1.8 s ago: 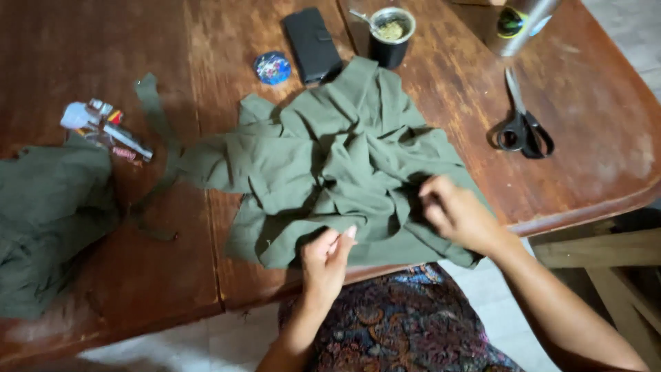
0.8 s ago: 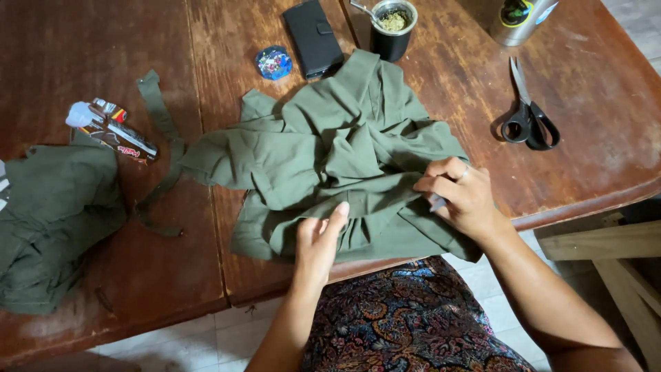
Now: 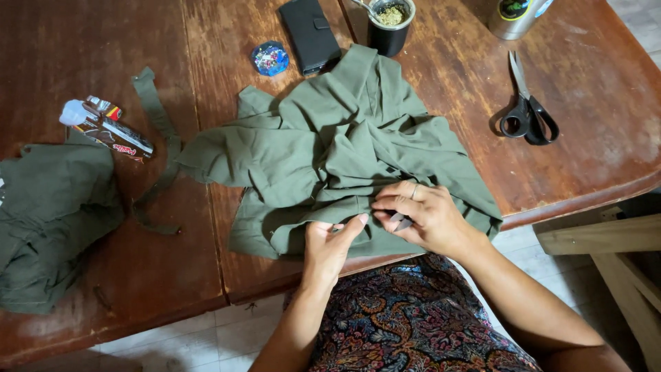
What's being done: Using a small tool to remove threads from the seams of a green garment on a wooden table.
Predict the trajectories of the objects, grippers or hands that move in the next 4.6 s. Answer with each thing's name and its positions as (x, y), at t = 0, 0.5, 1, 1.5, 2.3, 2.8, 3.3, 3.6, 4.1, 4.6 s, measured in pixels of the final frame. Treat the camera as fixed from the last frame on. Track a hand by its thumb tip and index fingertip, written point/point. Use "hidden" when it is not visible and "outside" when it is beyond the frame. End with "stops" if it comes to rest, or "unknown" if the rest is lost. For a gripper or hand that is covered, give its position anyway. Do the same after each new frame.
small thread snips: (400, 220) (411, 206) (408, 217) (461, 182) (395, 222) (413, 207) (416, 201) (415, 166) (388, 195) (374, 205)
left hand: (374, 220)/(363, 208) (379, 223)/(366, 211) (375, 217)/(365, 210) (362, 220)/(352, 216) (372, 219)/(364, 208) (363, 225)/(355, 216) (375, 227)/(352, 219) (351, 195)/(352, 186) (353, 194)/(353, 189) (353, 196)/(352, 192)
right hand: (376, 213)/(375, 207) (390, 204)/(396, 197) (378, 212)/(376, 213) (437, 180)/(432, 175) (378, 222)/(379, 212) (383, 207)/(381, 205) (392, 210)/(388, 202) (387, 176)/(386, 167) (380, 199)/(365, 192) (371, 211)/(379, 224)

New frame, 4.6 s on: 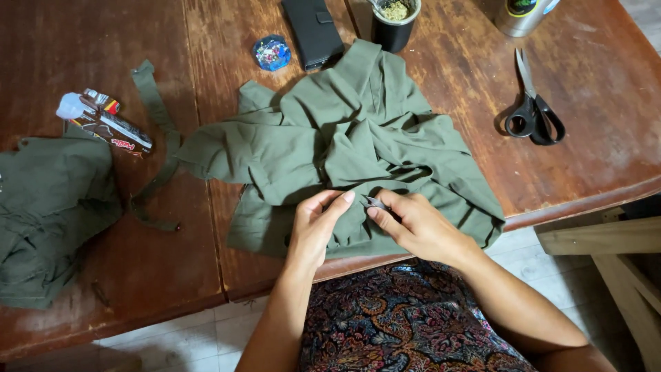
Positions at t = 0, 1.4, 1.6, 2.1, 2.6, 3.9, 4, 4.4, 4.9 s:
small thread snips: (376, 205) (375, 204) (375, 204) (379, 214) (391, 211) (378, 173) (379, 166) (382, 213) (387, 207)
left hand: (354, 195)/(353, 190) (359, 194)/(354, 189) (359, 193)/(354, 189) (358, 197)/(354, 191) (360, 194)/(355, 192) (340, 195)/(334, 179) (334, 191)/(335, 185) (326, 184)/(329, 182) (320, 187)/(324, 186)
right hand: (373, 210)/(381, 224) (373, 210)/(381, 223) (371, 211)/(380, 223) (355, 215)/(375, 226) (356, 220)/(373, 205) (355, 181)/(356, 175) (355, 176)/(355, 168) (352, 225)/(354, 213) (361, 208)/(363, 206)

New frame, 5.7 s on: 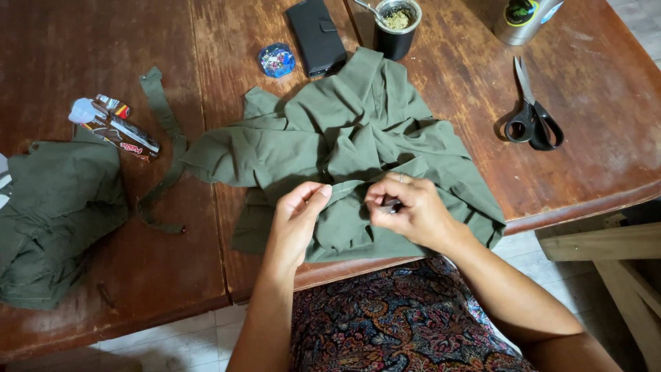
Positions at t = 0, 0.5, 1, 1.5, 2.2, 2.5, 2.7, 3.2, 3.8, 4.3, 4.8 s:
small thread snips: (390, 205) (532, 158) (428, 193) (464, 185) (454, 184) (474, 186) (429, 188) (408, 214) (410, 173) (390, 189) (382, 153)
left hand: (328, 189)/(333, 189) (322, 186)/(329, 191) (334, 190)/(338, 189) (304, 188)/(290, 169) (259, 198)/(247, 182) (257, 197)/(247, 182) (259, 197)/(249, 181) (244, 198)/(233, 186) (236, 199)/(225, 186) stops
right hand: (365, 209)/(369, 203) (508, 156)/(507, 147) (394, 199)/(409, 187) (444, 190)/(449, 183) (422, 185)/(425, 178) (432, 186)/(433, 180) (395, 201)/(400, 194) (398, 228)/(400, 222) (397, 179)/(399, 167) (377, 194)/(376, 184) (363, 158)/(357, 146)

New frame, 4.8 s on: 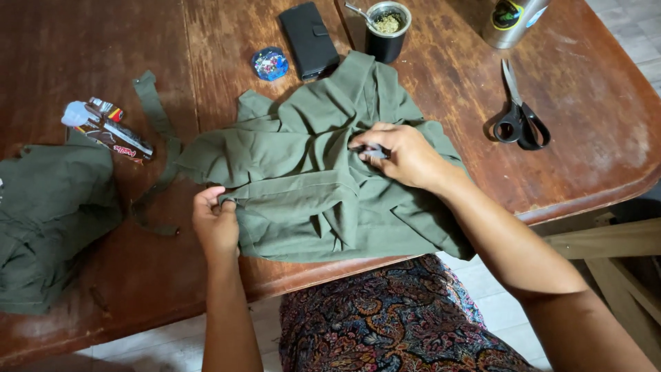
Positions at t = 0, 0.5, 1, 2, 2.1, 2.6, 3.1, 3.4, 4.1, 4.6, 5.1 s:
olive green garment: (349, 168) (346, 168) (338, 170) (326, 175) (328, 174) (330, 172) (323, 175) (325, 176) (326, 174) (330, 173) (332, 170)
small thread snips: (374, 152) (470, 167) (427, 192) (357, 233) (358, 234) (359, 232) (350, 234) (315, 267) (306, 214) (310, 209) (312, 203)
left hand: (229, 204)/(220, 188) (229, 200)/(223, 188) (231, 211)/(204, 190) (188, 355)/(203, 352) (242, 311)/(230, 302) (267, 274)/(272, 273) (219, 341)/(216, 332) (284, 275)/(270, 271) outside (294, 241)/(282, 244) (209, 367)/(202, 371)
right hand: (355, 157)/(349, 146) (442, 178)/(440, 174) (510, 209)/(500, 186) (343, 247)/(336, 224) (343, 247)/(339, 227) (346, 246)/(343, 226) (338, 251)/(329, 227) (300, 276)/(296, 260) (286, 226)/(300, 231) (291, 219)/(298, 226) (298, 219)/(301, 222)

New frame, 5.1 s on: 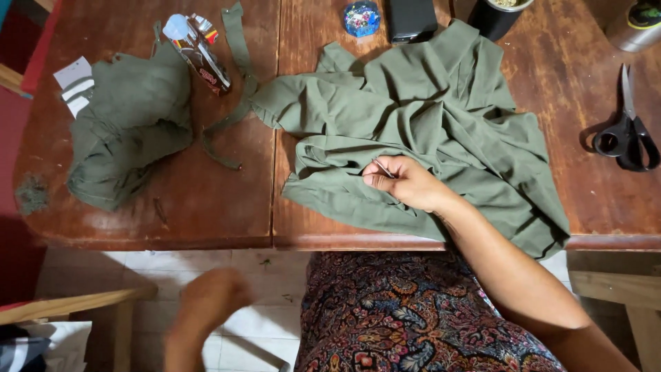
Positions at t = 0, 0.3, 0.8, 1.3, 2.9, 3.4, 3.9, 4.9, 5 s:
olive green garment: (416, 138) (419, 138) (436, 136) (449, 138) (436, 138) (578, 118) (451, 85) (425, 142) (424, 142)
small thread snips: (383, 168) (387, 185) (491, 176) hidden (595, 37) hidden hidden (558, 132) (562, 131)
left hand: (248, 298)/(240, 300) (182, 291)/(192, 276) (320, 150)/(328, 130) (381, 135)/(378, 139) (396, 11)/(391, 8) outside outside (346, 166)/(346, 146) (360, 168)/(348, 152)
right hand: (365, 181)/(367, 185) (363, 204)/(354, 192) (462, 178)/(465, 175) (442, 185)/(448, 192) (577, 61)/(592, 40) unknown

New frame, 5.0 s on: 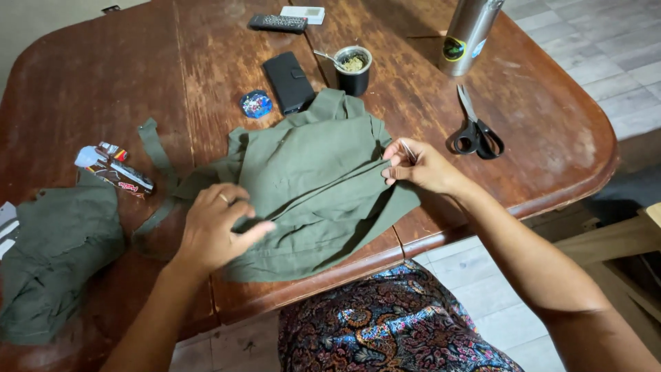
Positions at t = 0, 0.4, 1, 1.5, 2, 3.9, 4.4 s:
olive green garment: (318, 188) (316, 187) (313, 183) (304, 184) stops
small thread snips: (408, 152) (416, 142) (385, 226) (357, 220) (361, 190) (341, 195) (511, 218)
left hand: (266, 227)/(251, 217) (231, 212)/(230, 196) (229, 170)/(226, 145) (318, 250)/(301, 243) (292, 266)/(286, 273) unknown
right hand: (384, 176)/(384, 158) (389, 156)/(387, 145) (363, 238)/(373, 236) (340, 227)/(332, 211) (336, 200)/(338, 196) (338, 206)/(348, 208) (498, 230)/(485, 226)

